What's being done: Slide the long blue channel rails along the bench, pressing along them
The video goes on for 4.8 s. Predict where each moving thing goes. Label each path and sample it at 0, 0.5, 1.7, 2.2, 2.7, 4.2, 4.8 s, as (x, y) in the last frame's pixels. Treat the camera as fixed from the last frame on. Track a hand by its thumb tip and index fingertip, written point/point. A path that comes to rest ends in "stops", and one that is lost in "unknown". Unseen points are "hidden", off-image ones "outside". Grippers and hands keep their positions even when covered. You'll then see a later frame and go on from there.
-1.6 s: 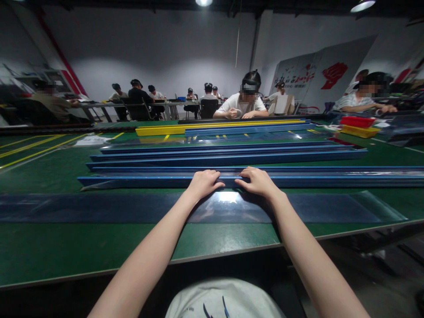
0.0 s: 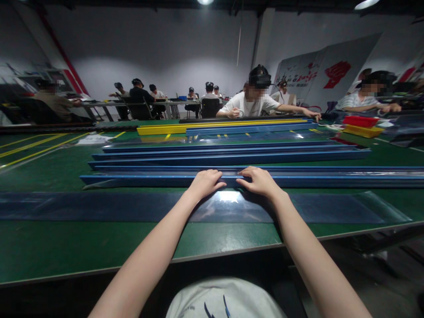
long blue channel rail: (248, 177) (248, 176) (256, 177) (256, 178) (258, 178) (266, 178) (266, 178)
right hand: (237, 180)/(238, 178) (237, 180)/(237, 178) (248, 179)/(251, 179) (234, 180)/(240, 181) (238, 179)/(244, 181) (241, 179)/(248, 181) (242, 179)/(249, 182)

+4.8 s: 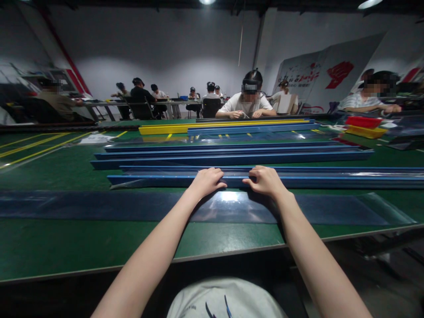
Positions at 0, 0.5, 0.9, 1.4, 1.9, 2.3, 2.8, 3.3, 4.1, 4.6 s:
right hand: (244, 180)/(251, 182) (242, 180)/(247, 181) (240, 181)/(241, 178) (239, 181)/(239, 176) stops

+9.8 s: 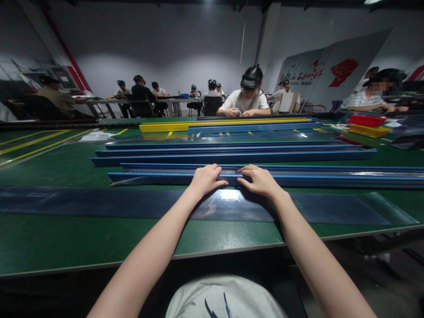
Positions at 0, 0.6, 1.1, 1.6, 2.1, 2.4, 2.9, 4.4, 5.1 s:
long blue channel rail: (269, 177) (269, 177) (271, 177) (275, 177) (276, 177) (277, 177) (279, 178) (282, 178) (284, 177)
right hand: (238, 179)/(237, 176) (237, 177)/(242, 180) (241, 177)/(246, 181) (246, 177)/(250, 180) (239, 179)/(244, 180) (237, 178)/(244, 180) (242, 178)/(249, 180) (237, 179)/(243, 182) (239, 180)/(240, 177)

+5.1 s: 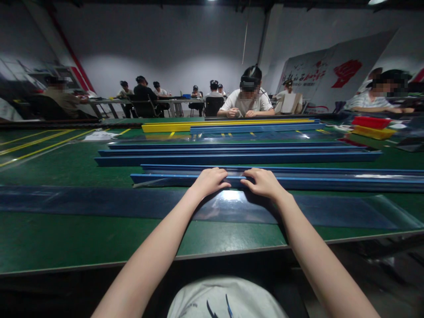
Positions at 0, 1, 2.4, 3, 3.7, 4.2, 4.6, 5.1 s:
left hand: (230, 186)/(227, 179) (230, 185)/(228, 178) (231, 185)/(229, 177) (231, 185)/(229, 177) (231, 185)/(225, 178) (231, 184)/(217, 179) stops

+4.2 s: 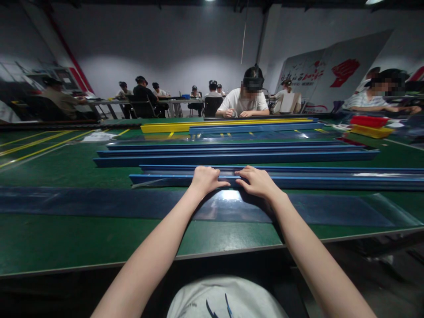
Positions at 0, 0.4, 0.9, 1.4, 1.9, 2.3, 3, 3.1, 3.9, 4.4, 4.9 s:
left hand: (230, 184)/(216, 179) (231, 183)/(213, 178) (231, 183)/(214, 178) (230, 184)/(217, 179) (230, 185)/(217, 179) (230, 185)/(219, 177) (233, 186)/(219, 177) (234, 186)/(221, 178) (227, 185)/(224, 180) (213, 183)/(209, 179) (208, 183)/(201, 180)
right hand: (237, 181)/(235, 175) (237, 181)/(235, 175) (237, 180)/(234, 175) (237, 181)/(234, 175) (237, 181)/(235, 176) (237, 180)/(240, 182) (240, 180)/(246, 182) (242, 180)/(248, 182) (244, 180)/(250, 182) (239, 177)/(245, 182) (239, 171)/(245, 179)

